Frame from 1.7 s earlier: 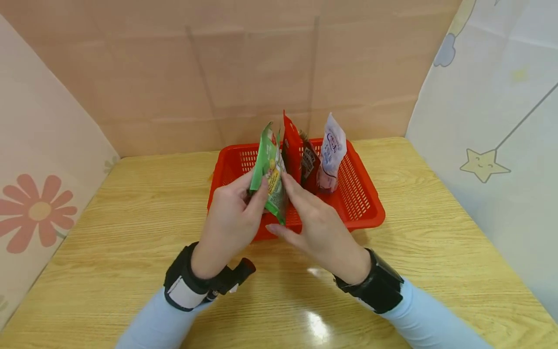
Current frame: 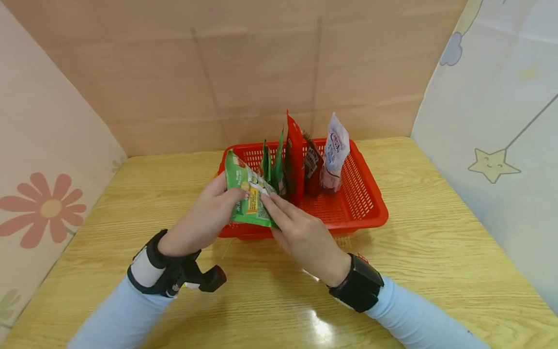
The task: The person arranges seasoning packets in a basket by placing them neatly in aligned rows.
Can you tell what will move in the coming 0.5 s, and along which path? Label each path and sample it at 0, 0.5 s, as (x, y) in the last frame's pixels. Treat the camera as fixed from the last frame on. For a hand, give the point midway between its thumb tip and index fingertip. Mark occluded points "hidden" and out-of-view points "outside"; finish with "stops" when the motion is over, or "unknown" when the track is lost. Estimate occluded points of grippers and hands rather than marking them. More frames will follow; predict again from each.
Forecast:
green and yellow seasoning packet: (249, 192) (226, 186)
left hand: (252, 179) (223, 173)
right hand: (270, 217) (282, 200)

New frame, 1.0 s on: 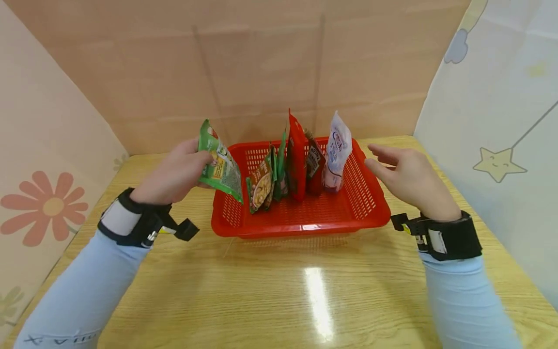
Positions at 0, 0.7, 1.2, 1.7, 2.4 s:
green and yellow seasoning packet: (220, 164) (243, 179) (248, 178) (251, 179) (259, 180)
left hand: (220, 148) (252, 166) (254, 174) (259, 171) (263, 161)
right hand: (372, 154) (373, 167) stops

